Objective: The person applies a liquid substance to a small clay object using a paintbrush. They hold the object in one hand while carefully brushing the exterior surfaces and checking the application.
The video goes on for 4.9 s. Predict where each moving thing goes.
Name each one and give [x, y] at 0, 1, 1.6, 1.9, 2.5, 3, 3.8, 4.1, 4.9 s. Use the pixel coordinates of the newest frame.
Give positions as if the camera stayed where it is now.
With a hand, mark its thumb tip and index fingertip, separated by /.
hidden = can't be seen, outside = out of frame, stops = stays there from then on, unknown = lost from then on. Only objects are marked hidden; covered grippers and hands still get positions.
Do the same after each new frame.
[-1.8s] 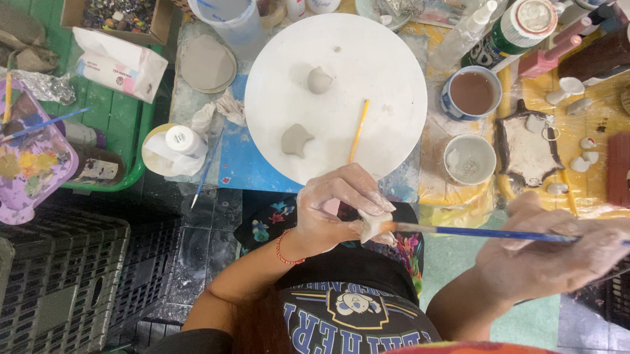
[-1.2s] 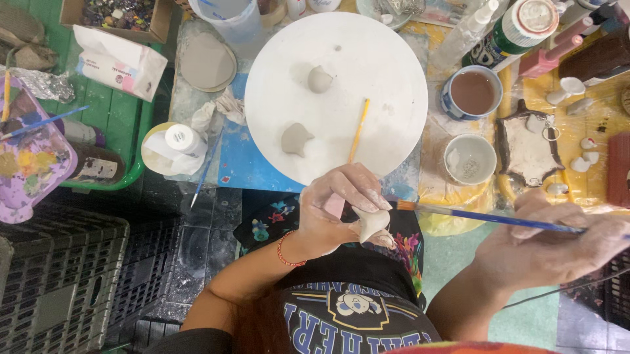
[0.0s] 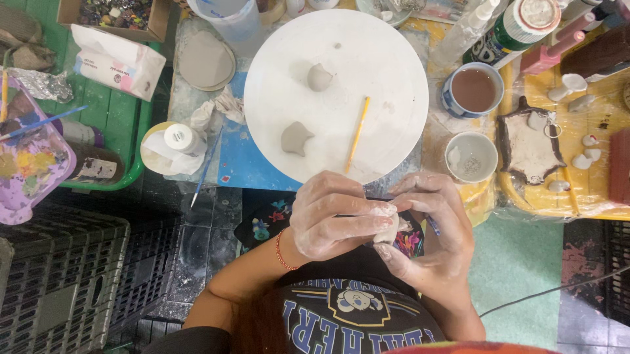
small gray clay figurine: [387, 228] [405, 245] [401, 258] [396, 258] [398, 247] [402, 216] [409, 221] [411, 229] [382, 181]
blue flat paintbrush with orange bristles: [431, 222] [422, 213] [422, 222] [417, 224] [416, 223] [434, 208] [464, 217] [460, 213] [562, 198]
left hand: [394, 224]/[385, 218] [384, 271]/[409, 224] [367, 277]/[411, 242] [381, 294]/[411, 245] [379, 270]/[398, 231] [385, 233]/[394, 202] [399, 250]/[403, 200] [400, 257]/[410, 201] [385, 199]/[382, 164]
right hand: [374, 245]/[396, 204] [432, 251]/[389, 232] [428, 259]/[392, 250] [421, 261]/[387, 249] [433, 245]/[389, 237] [431, 242]/[415, 203] [436, 225]/[439, 220] [437, 228]/[436, 224] outside/[591, 206]

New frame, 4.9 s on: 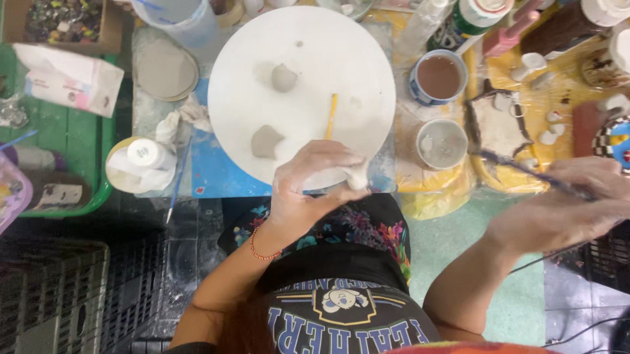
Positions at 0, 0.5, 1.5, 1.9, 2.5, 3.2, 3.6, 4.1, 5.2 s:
small gray clay figurine: [357, 177] [363, 165] [367, 191] [361, 191] [357, 186] [354, 174] [354, 174] [353, 179] [354, 195]
blue flat paintbrush with orange bristles: [537, 175] [491, 108] [479, 253] [477, 259] [458, 259] [431, 250] [436, 251] [472, 251] [472, 255]
left hand: [362, 194]/[355, 160] [367, 180]/[360, 148] [372, 205]/[356, 174] [368, 209]/[351, 176] [364, 200]/[342, 171] [358, 186]/[341, 161] [360, 188]/[341, 160] [364, 194]/[337, 169] [362, 209]/[346, 182]
right hand: [628, 207]/[565, 181] [508, 112]/[491, 116] [543, 296]/[530, 265] [551, 309]/[521, 271] [526, 299]/[502, 272] [476, 296]/[477, 279] [483, 300]/[481, 282] [535, 293]/[526, 259] [541, 293]/[514, 260]

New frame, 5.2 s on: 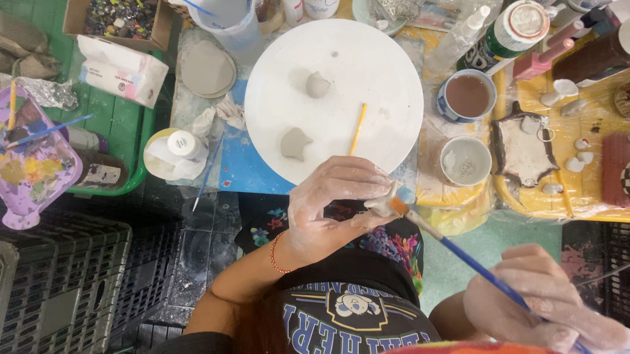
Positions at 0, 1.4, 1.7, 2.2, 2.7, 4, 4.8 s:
small gray clay figurine: [383, 204] [386, 206] [392, 210] [398, 220] [397, 224] [415, 279] [417, 278]
blue flat paintbrush with orange bristles: [489, 276] [479, 281] [483, 288] [490, 289] [496, 291] [531, 248] [530, 263]
left hand: [388, 218]/[378, 190] [388, 225]/[382, 193] [388, 228]/[389, 202] [394, 228]/[398, 207] [396, 231]/[396, 209] [393, 293]/[420, 234] [395, 293]/[421, 243]
right hand: [559, 322]/[532, 286] [541, 323]/[520, 297] [529, 333]/[521, 303] [547, 339]/[541, 317] [547, 337]/[542, 319] [622, 228]/[583, 239] outside/[593, 257]

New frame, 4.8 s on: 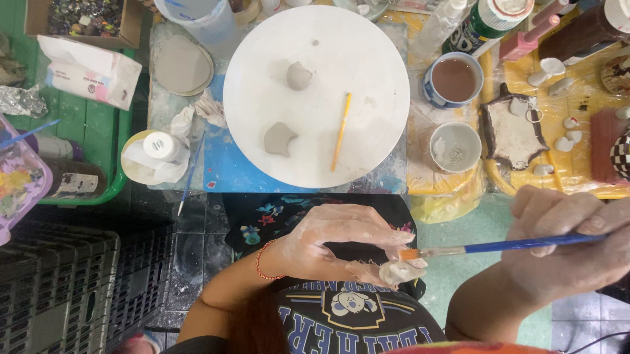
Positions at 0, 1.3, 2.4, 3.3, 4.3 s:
small gray clay figurine: [403, 270] [403, 266] [400, 253] [378, 214] [379, 223]
blue flat paintbrush with orange bristles: [517, 244] [532, 242] [543, 240] [503, 270] [502, 271]
left hand: [382, 287]/[405, 234] [386, 281]/[408, 246] [382, 271]/[401, 234] [379, 242]/[374, 198] [375, 247]/[373, 203]
right hand: outside/[578, 233] outside/[598, 227] outside/[599, 236] [609, 336]/[557, 280] [599, 317]/[551, 262]

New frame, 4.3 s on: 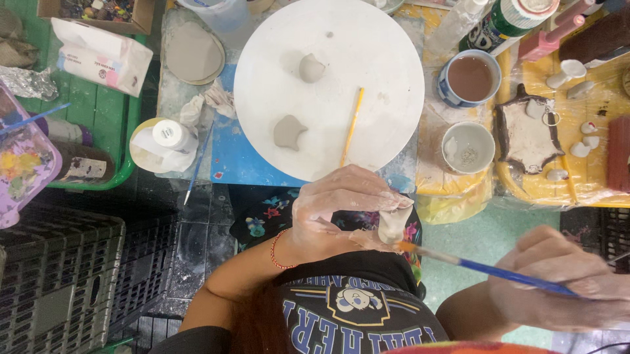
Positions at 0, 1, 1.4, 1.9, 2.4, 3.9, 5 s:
small gray clay figurine: [393, 223] [388, 223] [384, 226] [383, 225] [384, 215] [385, 214] [377, 210]
blue flat paintbrush with orange bristles: [512, 276] [502, 258] [506, 261] [506, 252] [507, 252] [504, 256] [504, 264]
left hand: [387, 247]/[388, 203] [383, 258]/[388, 208] [377, 262]/[385, 209] [374, 260]/[382, 208] [381, 244]/[380, 196] [379, 238]/[375, 198] [376, 242]/[377, 191]
right hand: [612, 328]/[564, 270] [611, 300]/[551, 256] [607, 298]/[548, 258] [607, 300]/[563, 253] [604, 306]/[563, 257] [597, 316]/[554, 265] [608, 299]/[565, 253]

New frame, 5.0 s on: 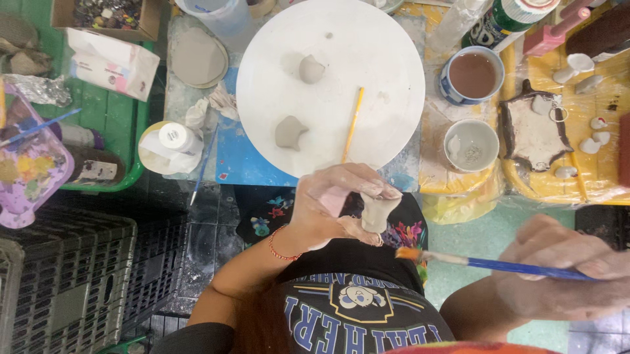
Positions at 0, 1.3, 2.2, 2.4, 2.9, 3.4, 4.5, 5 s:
small gray clay figurine: [377, 211] [369, 200] [371, 219] [370, 218] [364, 210] [378, 178] [398, 155] [394, 156]
blue flat paintbrush with orange bristles: [512, 267] [500, 249] [481, 276] [481, 284] [540, 255] [526, 131] [523, 226] [446, 241]
left hand: [376, 243]/[377, 193] [361, 227]/[370, 188] [371, 246]/[365, 206] [367, 245]/[363, 205] [367, 247]/[361, 194] [381, 208]/[376, 160] [395, 164]/[400, 135] [391, 166]/[396, 132]
right hand: [622, 305]/[576, 257] [590, 303]/[555, 258] [539, 309]/[520, 285] [523, 306]/[503, 289] [574, 263]/[562, 251] [537, 140]/[534, 142] [539, 245]/[548, 237] [472, 271]/[473, 270]

